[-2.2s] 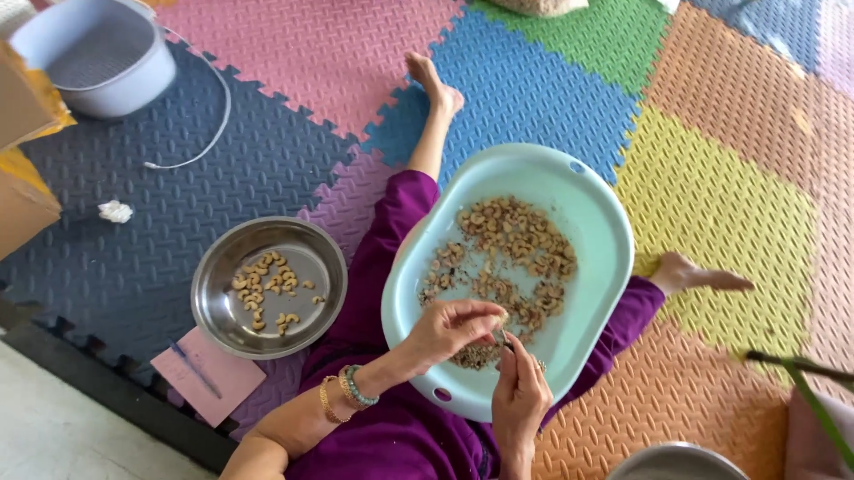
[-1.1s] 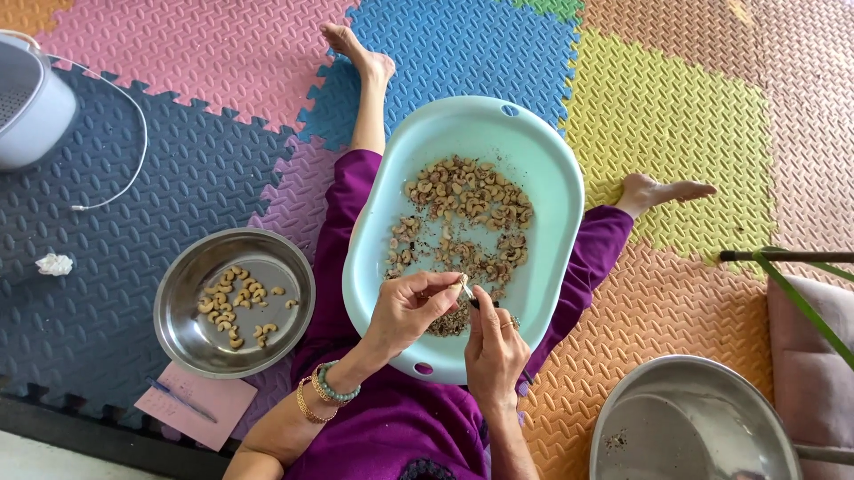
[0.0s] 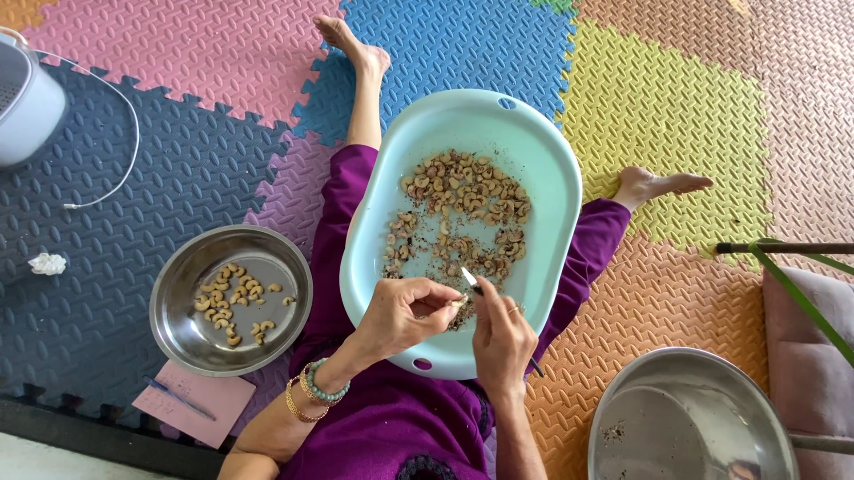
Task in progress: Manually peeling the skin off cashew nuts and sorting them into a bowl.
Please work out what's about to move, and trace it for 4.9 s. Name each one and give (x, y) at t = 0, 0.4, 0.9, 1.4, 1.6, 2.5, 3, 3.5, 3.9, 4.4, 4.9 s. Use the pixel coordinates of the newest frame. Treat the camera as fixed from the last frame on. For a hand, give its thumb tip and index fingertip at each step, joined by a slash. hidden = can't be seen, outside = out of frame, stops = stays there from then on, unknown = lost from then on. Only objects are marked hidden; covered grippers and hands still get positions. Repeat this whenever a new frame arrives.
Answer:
small black-handled knife: (478, 289) (474, 304) (478, 294) (487, 302) (490, 303) (472, 299) (491, 295) (517, 298) (501, 307) (477, 235) (471, 266)
cashew nut: (460, 300) (453, 292) (462, 295) (456, 302) (457, 297) (461, 307) (465, 299) (402, 302) (262, 288) stops
left hand: (453, 313)/(460, 299) (449, 300)/(454, 287) (449, 304)/(461, 293) (463, 315)/(469, 297) (459, 312)/(464, 292) (453, 319)/(458, 307) (457, 303)/(463, 294) (389, 305)/(395, 298) (420, 380)/(430, 380) (439, 443)/(449, 443) (420, 253)/(430, 249)
right hand: (481, 297)/(483, 279) (475, 311)/(476, 291) (475, 306)/(476, 284) (462, 303)/(466, 296) (490, 309)/(486, 286) (471, 305)/(471, 290) (477, 301)/(473, 295) (505, 302)/(496, 295) (484, 304)/(485, 297) (445, 213)/(459, 206) (447, 262)/(444, 249)

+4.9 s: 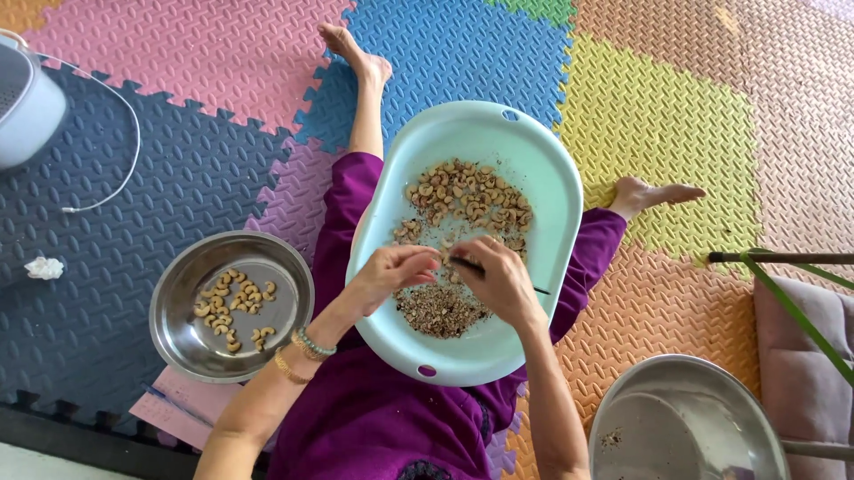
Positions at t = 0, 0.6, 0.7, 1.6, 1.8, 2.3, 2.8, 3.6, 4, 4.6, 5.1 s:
small black-handled knife: (478, 269) (490, 294) (493, 288) (474, 295) (484, 293) (469, 297) (492, 298) (492, 293) (490, 283) (471, 295) (471, 294)
cashew nut: (446, 257) (454, 282) (457, 281) (458, 279) (457, 279) (457, 276) (458, 282) (462, 295) (463, 286) (457, 274) (456, 280)
left hand: (429, 256)/(437, 252) (447, 289)/(455, 280) (449, 288)/(458, 276) (457, 292)/(456, 277) (454, 286)/(457, 278) (453, 284)/(454, 274) (447, 285)/(455, 274) (455, 291)/(468, 286) (450, 285)/(462, 280) (444, 276)/(451, 271) (451, 283)/(454, 278)
right hand: (455, 265)/(452, 252) (461, 287)/(458, 278) (484, 290)/(481, 271) (475, 301)/(471, 288) (487, 300)/(482, 284) (471, 304)/(468, 289) (482, 290)/(482, 274) (468, 292)/(468, 290) (473, 286)/(465, 283) (471, 301)/(468, 288) (475, 302)/(472, 289)

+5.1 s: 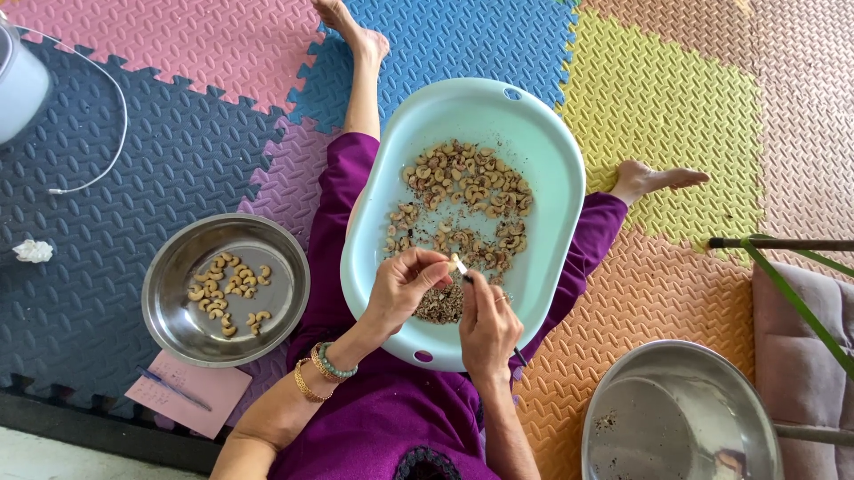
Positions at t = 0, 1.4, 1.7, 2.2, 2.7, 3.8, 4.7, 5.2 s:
small black-handled knife: (467, 279) (501, 294) (498, 271) (487, 276) (493, 280) (496, 284) (493, 285) (484, 284)
cashew nut: hidden hidden (466, 236) (466, 260) (463, 268) (473, 281) (468, 274) (464, 269)
left hand: (446, 267)/(449, 262) (462, 180)/(468, 171) (468, 243)/(467, 234) (461, 254)/(461, 245) (460, 272)/(461, 258) (463, 281)/(471, 274) (457, 277)/(468, 269) (458, 280)/(465, 266)
right hand: (471, 287)/(468, 273) (490, 284)/(490, 278) (495, 276)/(487, 267) (471, 279)/(477, 263) (490, 285)/(481, 273) (478, 290)/(480, 279) (479, 284)/(480, 275) (486, 293)/(482, 276)

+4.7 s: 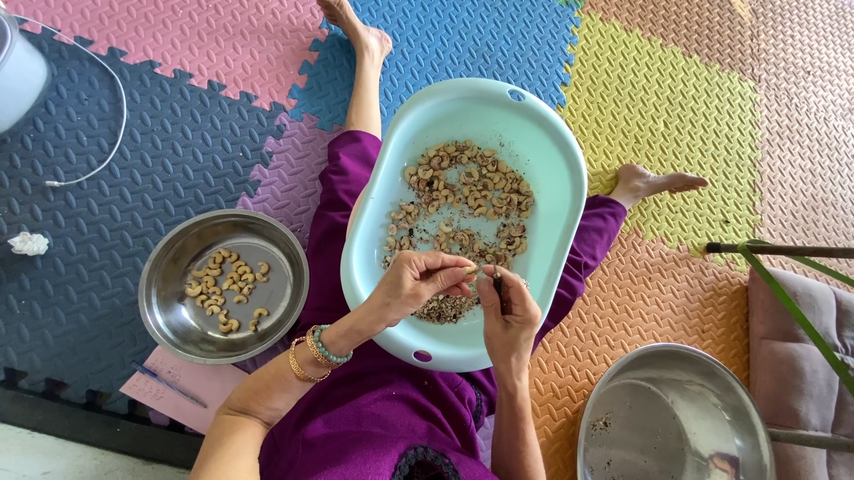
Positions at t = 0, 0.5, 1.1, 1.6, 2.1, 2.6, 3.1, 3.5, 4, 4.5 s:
small black-handled knife: (496, 281) (487, 280) (476, 284) (481, 283) (479, 283) (487, 280) (478, 287) (487, 283) (491, 299) (479, 290)

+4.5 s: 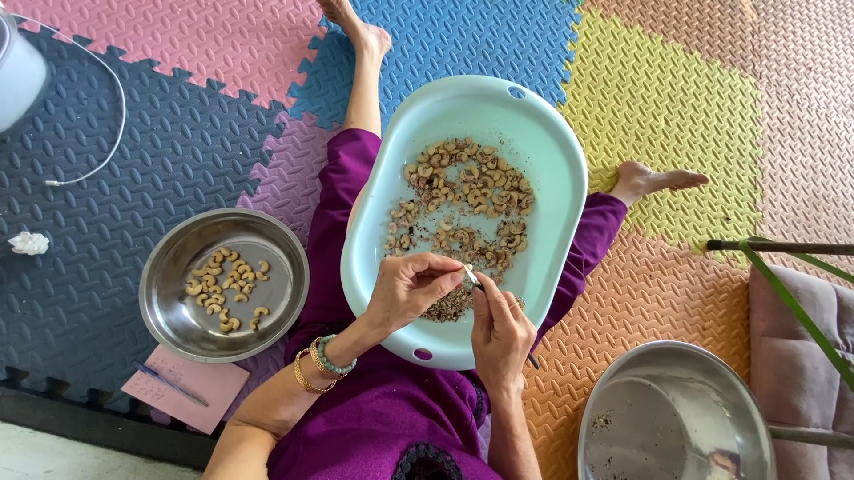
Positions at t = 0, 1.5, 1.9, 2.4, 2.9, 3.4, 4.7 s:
small black-handled knife: (479, 287) (484, 287) (492, 290) (497, 295) (492, 293) (494, 298) (496, 281)
cashew nut: (466, 269) (465, 271) (466, 276) (344, 283) hidden hidden hidden
left hand: (459, 280)/(459, 265) (455, 273)/(463, 262) (457, 281)/(463, 269) (336, 289)/(338, 279) (437, 235)/(446, 231) (444, 226)/(447, 226) (462, 261)/(467, 249)

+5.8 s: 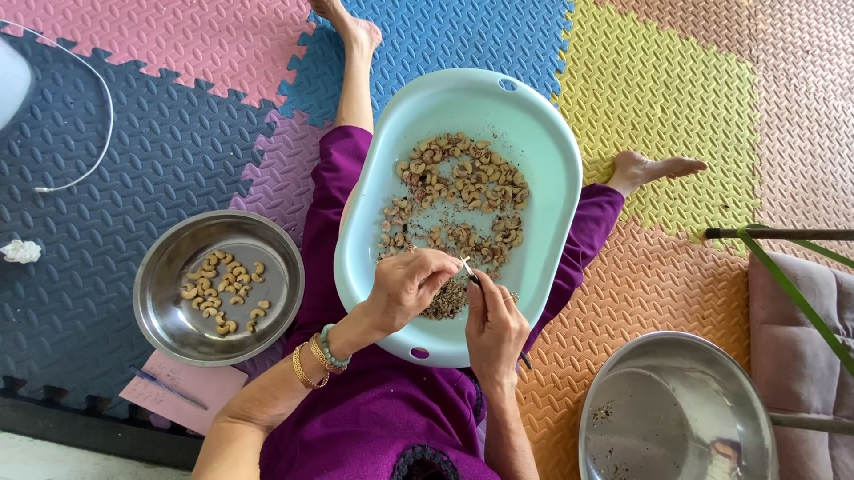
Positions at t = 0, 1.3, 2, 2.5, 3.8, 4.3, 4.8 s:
small black-handled knife: (474, 279) (511, 283) (502, 283) (497, 282) (501, 291) (471, 300) (470, 299)
left hand: (453, 269)/(454, 270) (376, 216)/(387, 207) (414, 192)/(422, 185) (414, 205)/(419, 201) (458, 306)/(470, 272) stops
right hand: (473, 285)/(474, 272) (499, 285)/(495, 277) (490, 285)/(487, 279) (484, 284)/(481, 279) (484, 291)/(478, 283) (471, 306)/(462, 292) (471, 302)/(466, 290)

